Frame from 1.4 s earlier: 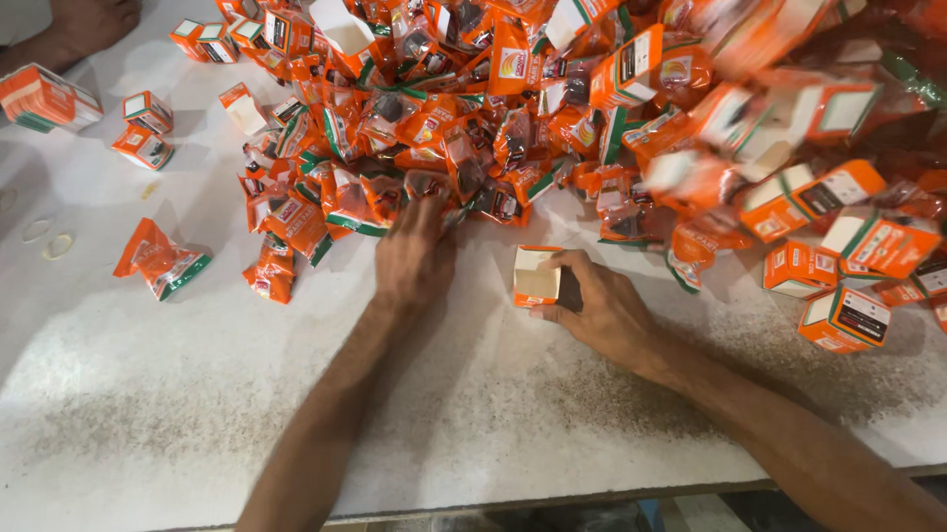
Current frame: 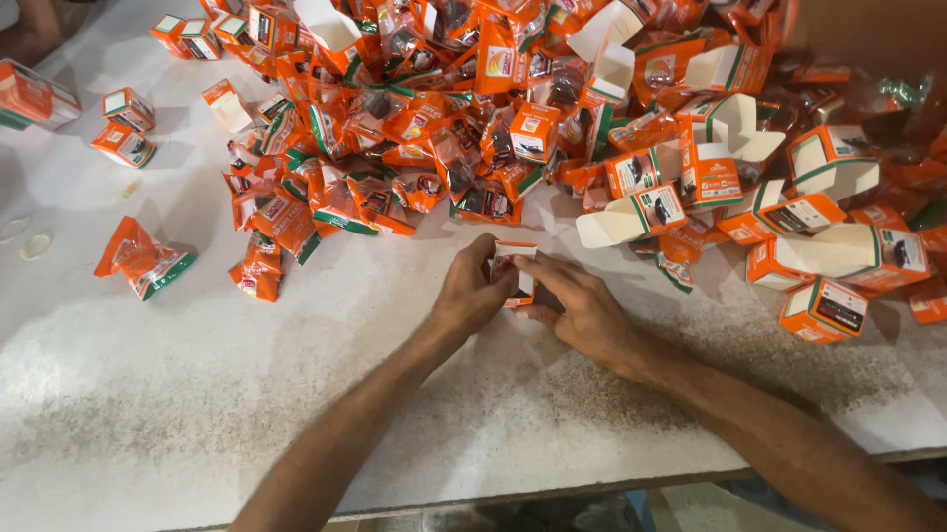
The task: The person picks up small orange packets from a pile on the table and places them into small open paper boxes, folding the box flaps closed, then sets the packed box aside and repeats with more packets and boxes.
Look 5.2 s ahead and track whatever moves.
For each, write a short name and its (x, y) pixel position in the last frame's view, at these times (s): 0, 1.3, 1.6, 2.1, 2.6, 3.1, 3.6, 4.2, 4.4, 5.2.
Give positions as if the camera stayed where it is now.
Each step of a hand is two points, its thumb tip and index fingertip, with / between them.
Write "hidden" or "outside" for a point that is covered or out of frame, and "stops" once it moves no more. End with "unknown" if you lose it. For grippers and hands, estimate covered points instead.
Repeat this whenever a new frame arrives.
small orange paper box: (515, 275) (525, 291) (641, 262) (642, 187) (642, 187) hidden hidden hidden hidden hidden
small orange paper box: (639, 216) (639, 216) (639, 216) (612, 247) (538, 293) (558, 312) (538, 298) (530, 296) (532, 299) (538, 305)
orange plastic packet: (485, 202) (485, 202) (485, 202) (505, 239) (502, 279) (550, 288) (532, 273) (523, 301) (527, 305) hidden
left hand: (517, 269)/(501, 268) (500, 327)/(514, 300) (481, 293)/(479, 267) (505, 283)/(512, 234) (474, 297)/(494, 246) (538, 331)/(553, 315) (530, 300)/(527, 276) (515, 304)/(520, 282) (521, 296)/(519, 287) (518, 330)/(526, 314)
right hand: (520, 317)/(516, 259) (524, 314)/(524, 277) (645, 283)/(675, 241) (651, 257)/(631, 213) (550, 332)/(557, 256) (560, 328)/(551, 287) (534, 336)/(536, 270) (532, 337)/(532, 293) (531, 337)/(535, 297) (535, 333)/(555, 273)

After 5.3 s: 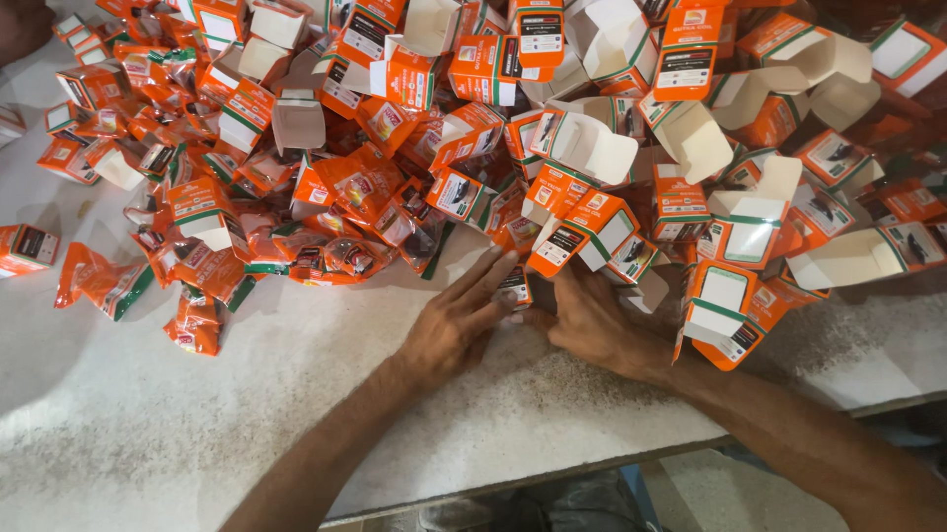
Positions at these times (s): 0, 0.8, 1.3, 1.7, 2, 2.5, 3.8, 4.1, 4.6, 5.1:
small orange paper box: (513, 288) (728, 332) hidden hidden hidden hidden hidden hidden hidden hidden
left hand: (489, 322)/(511, 301) (606, 315)/(636, 254) (513, 267)/(538, 240) (568, 374)/(579, 359) (565, 363)/(571, 354) (569, 275)/(570, 271) (505, 402)/(513, 385) (476, 240)/(492, 206) (304, 59)/(279, 2) (312, 203)/(281, 167)
right hand: (524, 315)/(529, 245) (696, 358)/(718, 300) (759, 285)/(799, 230) (726, 290)/(767, 233) (783, 265)/(825, 216) (622, 293)/(746, 197) (592, 386)/(596, 275) (525, 232)/(548, 138) (372, 46)/outside (348, 122)/(328, 59)

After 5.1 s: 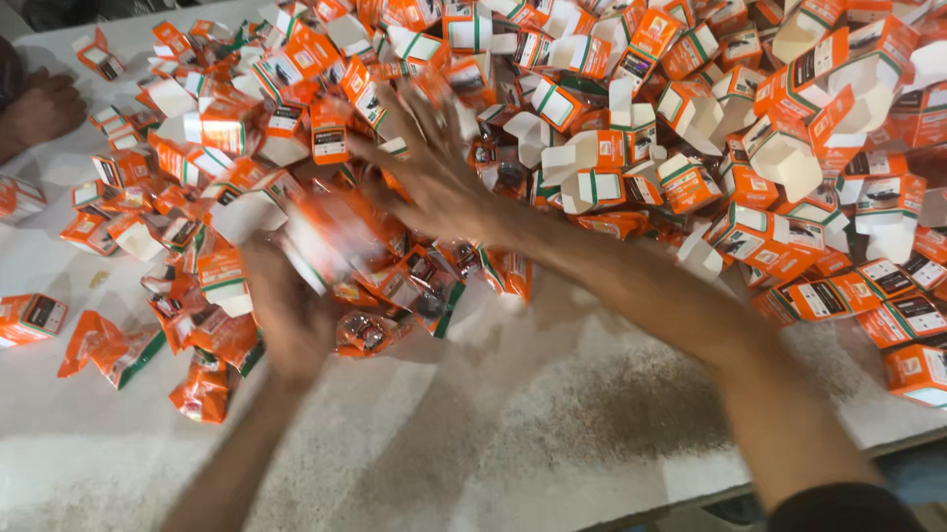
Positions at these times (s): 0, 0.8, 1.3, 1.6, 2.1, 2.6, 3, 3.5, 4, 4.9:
left hand: (332, 269)/(308, 237) (431, 340)/(435, 314) (486, 342)/(455, 296) (549, 332)/(526, 249) (700, 449)/(642, 313) (645, 242)/(594, 181) (496, 19)/outside (496, 237)/(487, 178) (469, 153)/(460, 124) (461, 370)/(452, 292)
right hand: (368, 198)/(354, 147) (477, 158)/(455, 121) (547, 359)/(525, 303) (573, 348)/(571, 288) (823, 412)/(817, 416) (724, 225)/(738, 214) (470, 4)/outside outside unknown

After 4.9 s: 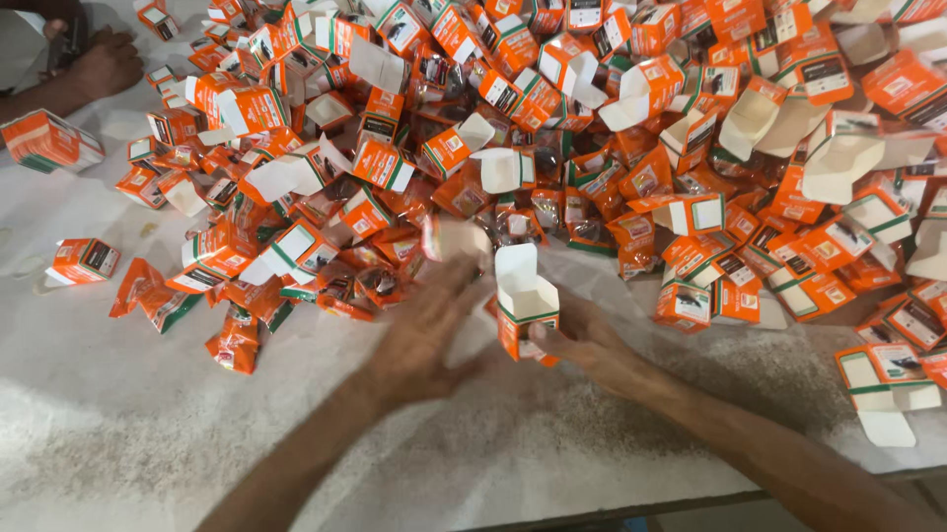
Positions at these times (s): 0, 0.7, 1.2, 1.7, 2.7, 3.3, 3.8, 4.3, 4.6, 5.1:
small orange paper box: (527, 313) (549, 318) (526, 314) (529, 357) (521, 360) (523, 361) (532, 379) (687, 308) (691, 335) (691, 335)
orange plastic packet: hidden (437, 255) (412, 250) (535, 363) (524, 361) hidden hidden hidden hidden hidden
small orange paper box: hidden (589, 305) (589, 305) (589, 305) (589, 305) (589, 305) (589, 305) (615, 295) (568, 319) (539, 340)
orange plastic packet: hidden hidden (476, 246) (476, 246) (476, 246) (476, 246) (476, 246) (476, 246) (476, 246) (476, 311)
left hand: (475, 348)/(473, 272) (441, 297)/(472, 257) (414, 280)/(400, 241) (526, 380)/(531, 351) (516, 348)/(515, 350) (526, 385)/(530, 360) (530, 423)/(523, 398) (585, 317)/(589, 268) (531, 302)/(532, 271) (483, 324)/(479, 288)
right hand: (536, 330)/(525, 293) (542, 354)/(547, 313) (528, 344)/(541, 293) (543, 394)/(545, 339) (537, 386)/(543, 337) (539, 388)/(555, 346) (532, 414)/(540, 385) (644, 291)/(690, 250) (556, 352)/(574, 288) (537, 372)/(540, 319)

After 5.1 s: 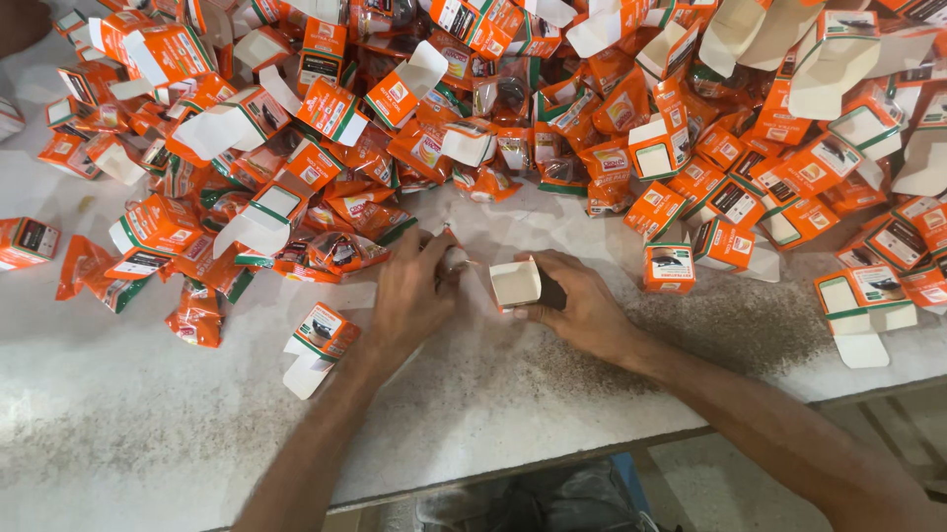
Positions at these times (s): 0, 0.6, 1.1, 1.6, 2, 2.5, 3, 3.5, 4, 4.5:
small orange paper box: (516, 284) (513, 277) (507, 274) (508, 279) (505, 276) (513, 276) (525, 277) (539, 270) (624, 227) (624, 227)
orange plastic packet: (450, 259) (517, 278) (506, 274) (509, 279) (502, 276) hidden hidden hidden hidden hidden
small orange paper box: (320, 341) (320, 341) (320, 341) (320, 341) (320, 341) (320, 341) (320, 341) (320, 341) (465, 291) (488, 289)
orange plastic packet: (343, 254) (343, 254) (343, 254) (343, 254) (343, 254) (343, 254) (343, 254) (343, 254) (343, 254) (401, 280)
left hand: (460, 272)/(453, 235) (522, 305)/(518, 271) (516, 279)/(499, 253) (504, 282)/(498, 264) (498, 287)/(505, 270) (519, 278)/(515, 253) (521, 302)/(519, 284) (472, 334)/(472, 298) (444, 338)/(472, 308) (393, 302)/(408, 255)
right hand: (516, 316)/(517, 262) (525, 314)/(522, 261) (509, 321)/(521, 257) (515, 313)/(534, 247) (527, 311)/(514, 266) (529, 304)/(536, 266) (529, 304)/(549, 257) (545, 289)/(537, 238) (497, 351)/(480, 286) (511, 320)/(504, 267)

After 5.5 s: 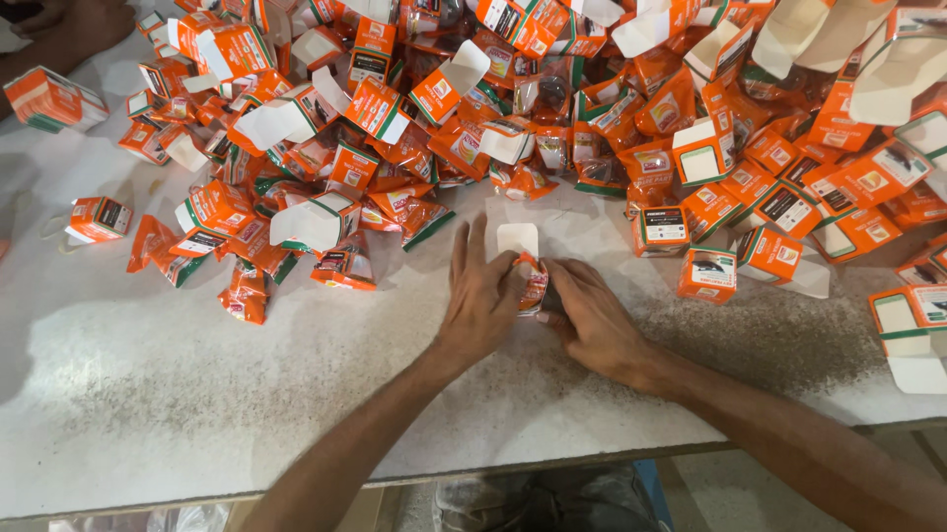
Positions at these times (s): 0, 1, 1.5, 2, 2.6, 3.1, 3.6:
small orange paper box: (660, 231) (660, 231) (660, 231) (660, 231) (677, 190) stops
small orange paper box: (524, 276) (521, 286) (525, 291) (529, 305) (671, 238) stops
small orange paper box: (506, 142) (506, 142) (506, 142) (506, 142) (537, 151) (550, 271) (535, 264)
orange plastic packet: (521, 180) (521, 180) (521, 180) (521, 180) (521, 180) (533, 190) (538, 297)
left hand: (526, 275)/(518, 256) (517, 280)/(513, 278) (522, 315)/(523, 290) (511, 331)/(520, 315) (522, 153)/(530, 132) (521, 231)/(535, 186) (529, 319)/(535, 297)
right hand: (547, 319)/(541, 260) (548, 316)/(532, 278) (546, 318)/(545, 271) (552, 332)/(536, 312) (564, 267)/(622, 191) (549, 303)/(562, 247) (549, 322)/(544, 270)

